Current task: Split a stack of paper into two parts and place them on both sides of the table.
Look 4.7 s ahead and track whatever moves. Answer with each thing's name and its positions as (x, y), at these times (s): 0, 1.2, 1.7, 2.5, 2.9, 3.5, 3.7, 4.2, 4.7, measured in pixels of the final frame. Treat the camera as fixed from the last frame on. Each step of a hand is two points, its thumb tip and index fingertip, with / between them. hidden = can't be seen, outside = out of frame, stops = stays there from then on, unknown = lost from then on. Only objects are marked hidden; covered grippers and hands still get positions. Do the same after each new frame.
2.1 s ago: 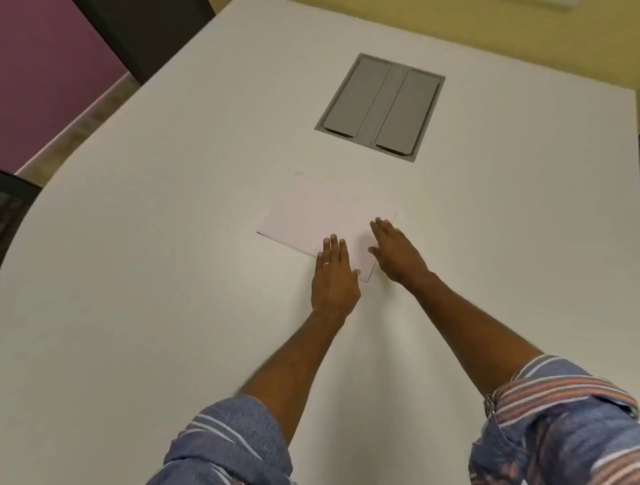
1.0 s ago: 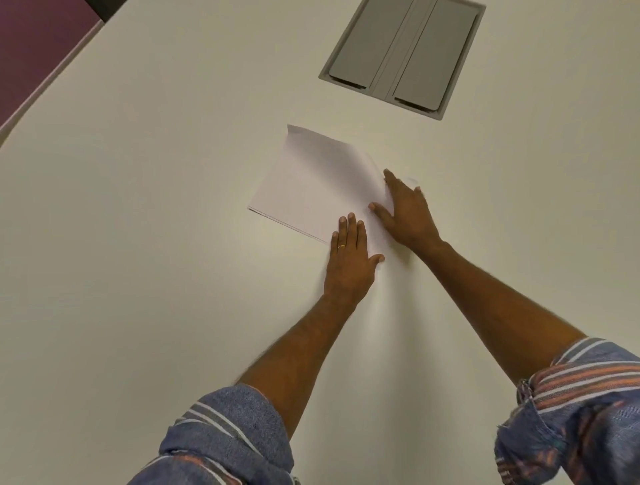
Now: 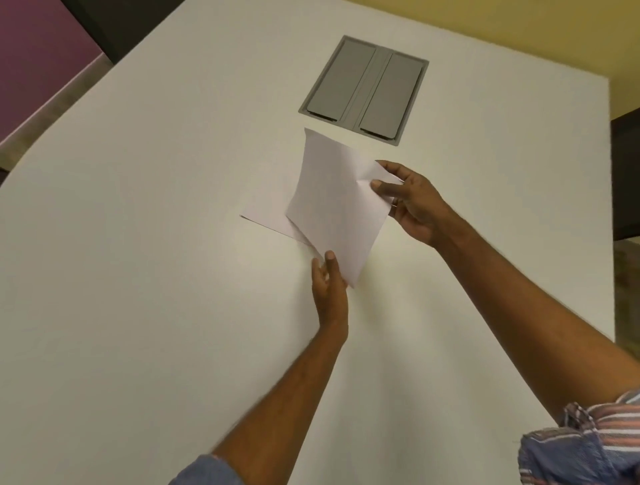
white paper sheet: (340, 202) (439, 412) (441, 408) (437, 397) (433, 392) stops
left hand: (330, 255)/(325, 251) (437, 471)/(386, 431) (463, 464)/(452, 428) (455, 446)/(428, 390) (455, 444)/(427, 388) (454, 445)/(426, 389) (453, 445)/(424, 388) (449, 440)/(418, 381) (444, 432)/(412, 379)
right hand: (372, 185)/(372, 166) (514, 412)/(511, 397) (510, 410)/(518, 382) (456, 434)/(474, 391) (456, 433)/(473, 390) (457, 433)/(474, 389) (457, 432)/(474, 390) (453, 427)/(470, 385) (456, 425)/(473, 383)

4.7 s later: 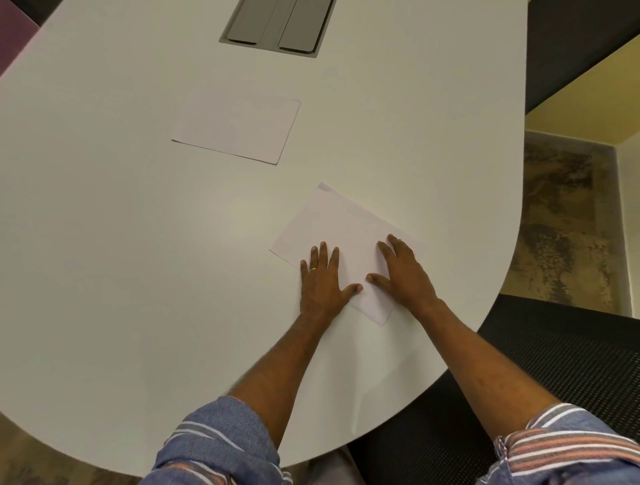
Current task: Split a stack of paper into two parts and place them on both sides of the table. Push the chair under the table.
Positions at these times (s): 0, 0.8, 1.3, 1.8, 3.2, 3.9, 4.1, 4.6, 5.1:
left hand: (360, 281)/(333, 246) (339, 276)/(321, 232) (318, 321)/(310, 265) (421, 419)/(412, 323) unknown
right hand: (370, 273)/(385, 241) (374, 266)/(397, 231) (364, 327)/(408, 282) (490, 441)/(587, 385) unknown

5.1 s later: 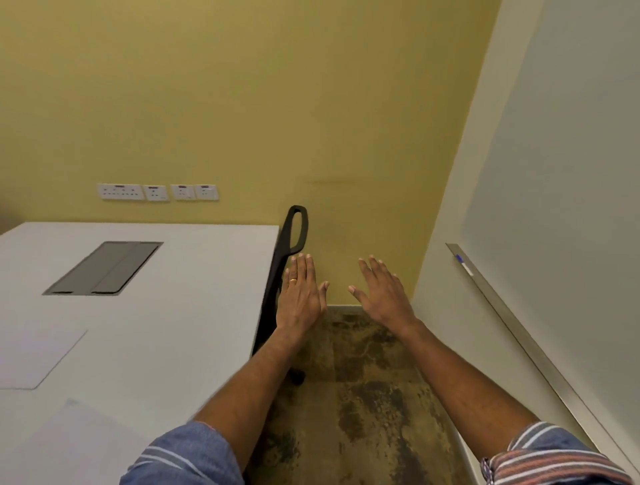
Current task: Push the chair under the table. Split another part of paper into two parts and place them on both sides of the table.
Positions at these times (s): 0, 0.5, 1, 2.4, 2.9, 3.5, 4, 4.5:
left hand: (324, 282)/(306, 257) (295, 262)/(275, 245) (251, 254)/(232, 240) (128, 301)/(95, 301) (99, 309)/(66, 310) (61, 327)/(27, 336) (43, 350)/(13, 363) (50, 359)/(32, 374)
right hand: (352, 286)/(365, 259) (316, 260)/(320, 235) (278, 237)/(279, 217) (153, 277)/(139, 265) (125, 285)/(112, 272) (84, 305)/(70, 296) (79, 317)/(69, 309) (75, 334)/(65, 329)

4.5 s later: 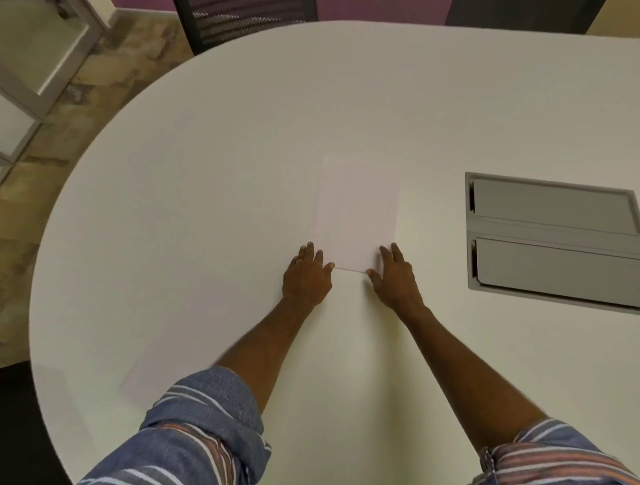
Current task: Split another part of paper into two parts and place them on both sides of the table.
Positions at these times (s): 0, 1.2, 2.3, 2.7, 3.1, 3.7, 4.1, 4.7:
white paper sheet: (357, 213) (354, 216) outside outside outside outside outside outside
left hand: (328, 262)/(317, 247) (312, 247)/(304, 250) outside/(433, 467) outside outside outside outside outside
right hand: (370, 270)/(385, 248) (388, 249)/(390, 243) outside outside outside outside outside outside

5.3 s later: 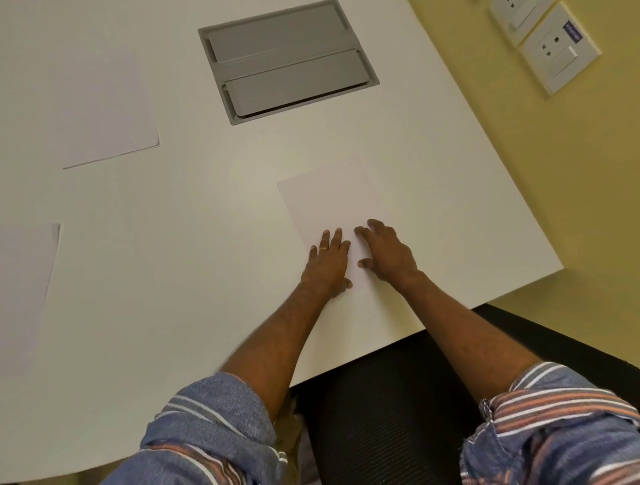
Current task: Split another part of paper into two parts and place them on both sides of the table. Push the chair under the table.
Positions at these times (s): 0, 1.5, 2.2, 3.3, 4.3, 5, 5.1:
left hand: (348, 282)/(343, 238) (277, 233)/(255, 195) outside unknown
right hand: (361, 262)/(362, 227) (317, 232)/(337, 192) (50, 314)/(42, 242) unknown

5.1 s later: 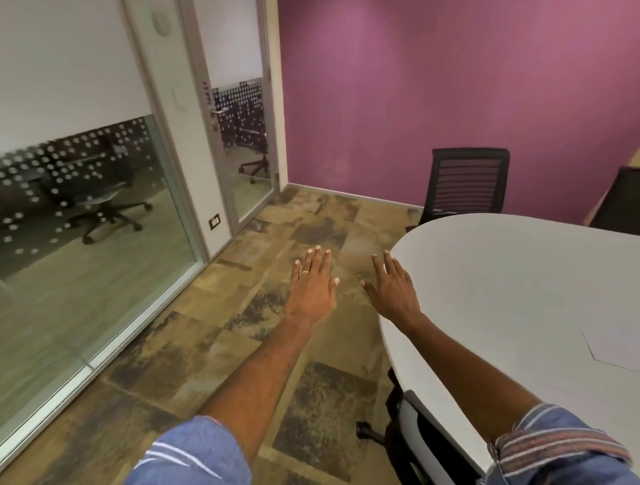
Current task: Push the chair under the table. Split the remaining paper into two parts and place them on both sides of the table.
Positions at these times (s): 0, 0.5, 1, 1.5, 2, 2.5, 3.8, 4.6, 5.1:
left hand: (335, 276)/(325, 249) (354, 234)/(350, 213) (379, 209)/(384, 193) (421, 205)/(431, 192) (447, 204)/(461, 194) (477, 208)/(495, 200) (558, 258)/(574, 258) (573, 296)/(582, 300) (567, 299)/(578, 302)
right hand: (364, 280)/(378, 256) (373, 244)/(388, 227) (399, 227)/(420, 217) (444, 230)/(466, 225) (465, 228)/(490, 230) (484, 231)/(509, 236) (565, 278)/(590, 288) (588, 324)/(603, 339) (604, 339)/(621, 353)

